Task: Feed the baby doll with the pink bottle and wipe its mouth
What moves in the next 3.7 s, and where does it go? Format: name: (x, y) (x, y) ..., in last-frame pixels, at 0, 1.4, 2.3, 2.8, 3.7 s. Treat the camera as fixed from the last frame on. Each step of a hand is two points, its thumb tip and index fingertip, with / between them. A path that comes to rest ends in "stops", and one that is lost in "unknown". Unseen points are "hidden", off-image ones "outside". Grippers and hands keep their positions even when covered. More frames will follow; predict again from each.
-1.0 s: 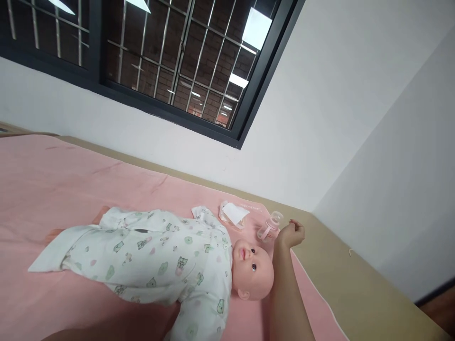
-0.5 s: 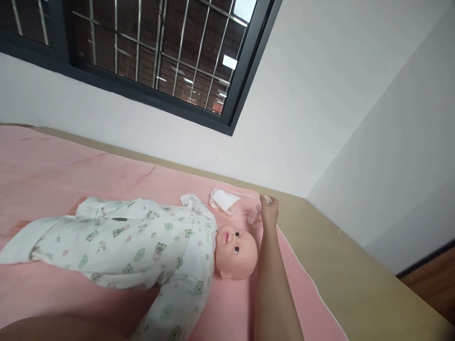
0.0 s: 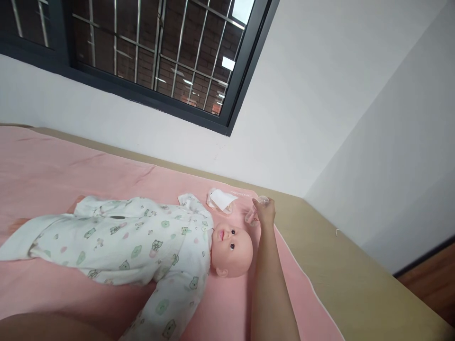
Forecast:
pink baby bottle: (253, 217) (197, 194) (196, 192) (183, 182) (169, 185)
clear bottle cap: (263, 202) (217, 178) (231, 175) (251, 213) (250, 216)
left hand: (238, 270)/(258, 274) (198, 200)/(211, 187) (199, 197)/(209, 182) (193, 188)/(186, 176) (170, 190)/(169, 176)
right hand: (254, 198)/(264, 197) (205, 180)/(216, 173) (227, 176)/(234, 165) (248, 213)/(254, 204) (257, 206)/(259, 206)

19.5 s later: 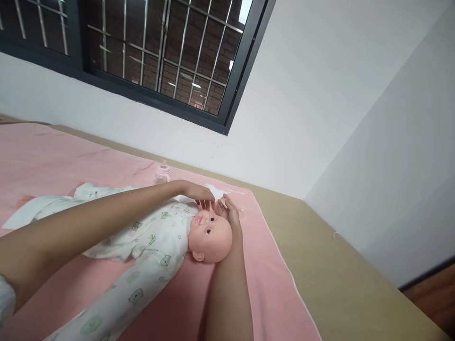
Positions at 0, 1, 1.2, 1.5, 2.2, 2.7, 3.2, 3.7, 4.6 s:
white tissue: (215, 192) (218, 197) (196, 195) (175, 196) (176, 193) (189, 204) (191, 209) stops
left hand: (215, 202)/(214, 211) (206, 185)/(212, 178) (198, 191)/(208, 172) (187, 191)/(184, 191) (192, 183)/(185, 186) (191, 205)/(184, 205) (190, 209)/(189, 214) (188, 212)/(190, 214) (189, 207)/(189, 211)
right hand: (224, 198)/(225, 193) (226, 189)/(227, 185) (203, 189)/(204, 188) (190, 190)/(191, 177) (204, 175)/(210, 165) (229, 190)/(230, 187) (220, 205)/(221, 202) stops

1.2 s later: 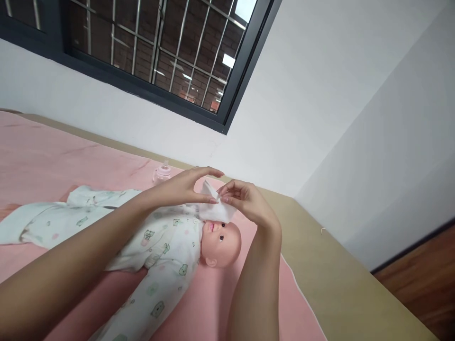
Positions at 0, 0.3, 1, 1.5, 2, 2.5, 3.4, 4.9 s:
white tissue: (215, 205) (194, 205) (196, 202) (204, 211) (204, 216) (202, 220) (205, 220) (207, 216)
left hand: (216, 199)/(222, 179) (204, 199)/(198, 198) (210, 191)/(201, 194) (204, 211)/(197, 212) (202, 216)/(201, 221) (201, 218)/(202, 221) (202, 214)/(203, 218) (203, 211)/(204, 213)
right hand: (221, 198)/(221, 195) (209, 199)/(208, 185) (219, 182)/(222, 170) (236, 193)/(235, 190) (224, 208)/(224, 204) stops

